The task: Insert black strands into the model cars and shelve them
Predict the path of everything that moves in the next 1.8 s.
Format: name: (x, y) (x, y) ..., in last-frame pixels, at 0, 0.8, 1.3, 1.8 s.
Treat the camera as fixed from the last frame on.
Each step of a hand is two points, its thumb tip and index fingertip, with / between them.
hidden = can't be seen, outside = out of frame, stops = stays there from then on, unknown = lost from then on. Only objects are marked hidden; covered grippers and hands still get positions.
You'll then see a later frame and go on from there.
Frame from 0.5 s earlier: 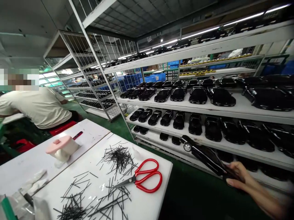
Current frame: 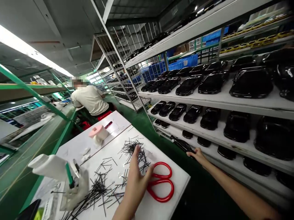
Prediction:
black model car: (199, 146) (175, 129) (175, 130) (178, 129)
left hand: (149, 163)/(137, 148) (143, 148)/(141, 138) (144, 148)/(143, 138) (146, 149)/(144, 138)

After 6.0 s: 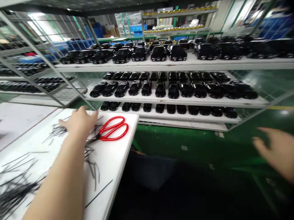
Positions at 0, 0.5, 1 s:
left hand: (96, 110)/(87, 109) (86, 94)/(87, 93) unknown

